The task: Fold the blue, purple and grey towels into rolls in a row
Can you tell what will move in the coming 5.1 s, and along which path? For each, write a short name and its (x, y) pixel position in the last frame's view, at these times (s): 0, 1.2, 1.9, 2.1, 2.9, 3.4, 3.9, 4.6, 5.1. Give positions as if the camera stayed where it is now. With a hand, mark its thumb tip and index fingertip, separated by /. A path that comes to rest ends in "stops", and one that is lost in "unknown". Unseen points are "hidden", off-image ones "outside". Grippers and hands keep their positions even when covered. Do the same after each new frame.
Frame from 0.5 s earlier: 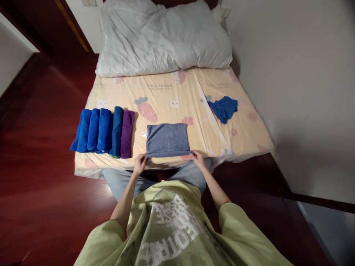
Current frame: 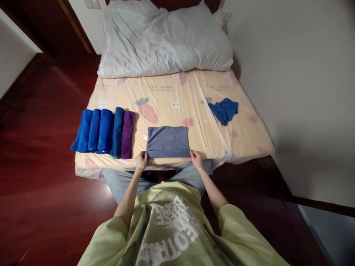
left hand: (146, 153)/(147, 154) (149, 160)/(152, 153) (146, 157)/(148, 153) (147, 152)/(146, 150) (149, 157)/(153, 148) (147, 159)/(153, 153) (147, 152)/(147, 149) (149, 154)/(153, 148) (148, 155)/(152, 148)
right hand: (191, 151)/(190, 154) (188, 158)/(185, 152) (191, 157)/(189, 152) (191, 152)/(190, 152) (190, 157)/(186, 150) (191, 160)/(186, 154) (190, 154)/(190, 156) stops

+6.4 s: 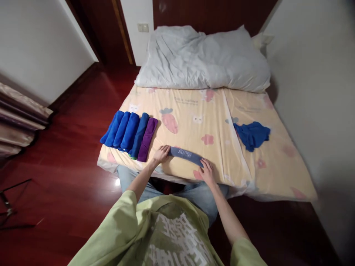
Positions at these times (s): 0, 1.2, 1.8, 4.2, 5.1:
grey towel: (185, 154) (146, 139) (144, 136) (147, 138) (147, 138)
blue towel: (252, 135) (252, 135) (252, 135) (266, 129) (203, 169)
left hand: (167, 154)/(171, 147) (149, 122)/(153, 123) (153, 133)/(155, 125) (185, 163)/(187, 158) (168, 179)/(166, 173)
right hand: (201, 167)/(199, 160) (140, 157)/(140, 157) (141, 160)/(136, 154) (297, 123)/(291, 126) (179, 167)/(176, 163)

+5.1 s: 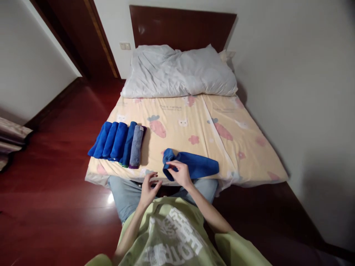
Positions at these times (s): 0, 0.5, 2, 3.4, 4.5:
blue towel: (191, 165) (180, 170) (198, 177) (213, 150) (193, 147)
left hand: (161, 180)/(158, 174) (153, 177)/(156, 178) (143, 173)/(144, 172) (143, 120)/(145, 121) (147, 151)/(149, 153)
right hand: (168, 166)/(166, 162) (164, 181)/(161, 171) (280, 183)/(277, 178) (332, 160)/(332, 159) (239, 169)/(234, 168)

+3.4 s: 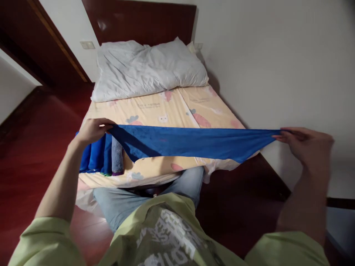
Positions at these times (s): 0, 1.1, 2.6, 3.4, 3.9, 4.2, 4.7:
blue towel: (186, 142) (174, 142) (176, 151) (173, 149) stops
left hand: (112, 125)/(116, 125) (129, 156)/(132, 157) (138, 138)/(135, 138) (135, 134)/(135, 134) (163, 143)/(161, 137) (164, 143)/(162, 137) (145, 139)/(140, 133)
right hand: (279, 130)/(280, 130) (219, 153)/(215, 153) unknown

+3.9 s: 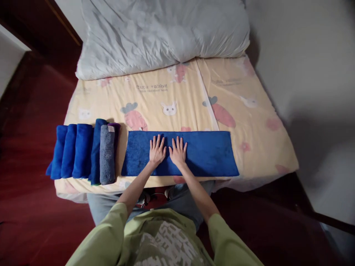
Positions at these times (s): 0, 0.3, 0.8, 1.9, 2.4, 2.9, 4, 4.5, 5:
blue towel: (179, 153) (179, 153) (179, 153) (179, 153) (179, 153) (180, 153) (171, 157) (122, 130) (84, 152)
left hand: (165, 147)/(163, 138) (166, 147)/(164, 138) (143, 139)/(137, 131) (150, 165)/(145, 155) (144, 172)/(141, 164) (184, 176)/(181, 178) (140, 170)/(143, 173) (12, 107)/(5, 98) unknown
right hand: (172, 147)/(174, 138) (172, 147)/(175, 138) (214, 137)/(222, 133) (210, 160)/(216, 153) (223, 155)/(227, 149) (177, 133)/(176, 129) (185, 113)/(187, 111) (164, 93)/(175, 68) (162, 74)/(180, 40)

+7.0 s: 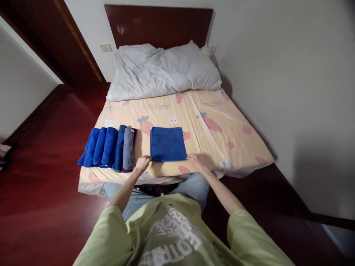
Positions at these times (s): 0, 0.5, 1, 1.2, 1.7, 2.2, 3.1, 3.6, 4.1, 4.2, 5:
blue towel: (168, 144) (169, 152) (169, 152) (169, 151) (169, 153) (169, 153) (169, 156) (169, 155) (169, 152) stops
left hand: (149, 160)/(151, 162) (151, 174)/(153, 174) (152, 171)/(151, 169) (152, 171)/(152, 169) (150, 174)/(152, 172) (148, 164)/(150, 163) (151, 135)/(152, 136) (151, 135)/(152, 135) (149, 133)/(150, 133) (149, 134)/(150, 134) (153, 134)/(151, 133)
right hand: (189, 159)/(187, 160) (190, 170)/(188, 170) (188, 168)/(190, 166) (188, 168)/(190, 166) (192, 168)/(190, 165) (190, 153)/(189, 152) (179, 136)/(179, 135) (178, 134)/(180, 134) (179, 129)/(178, 129) (178, 128)/(177, 128) (175, 132)/(177, 131)

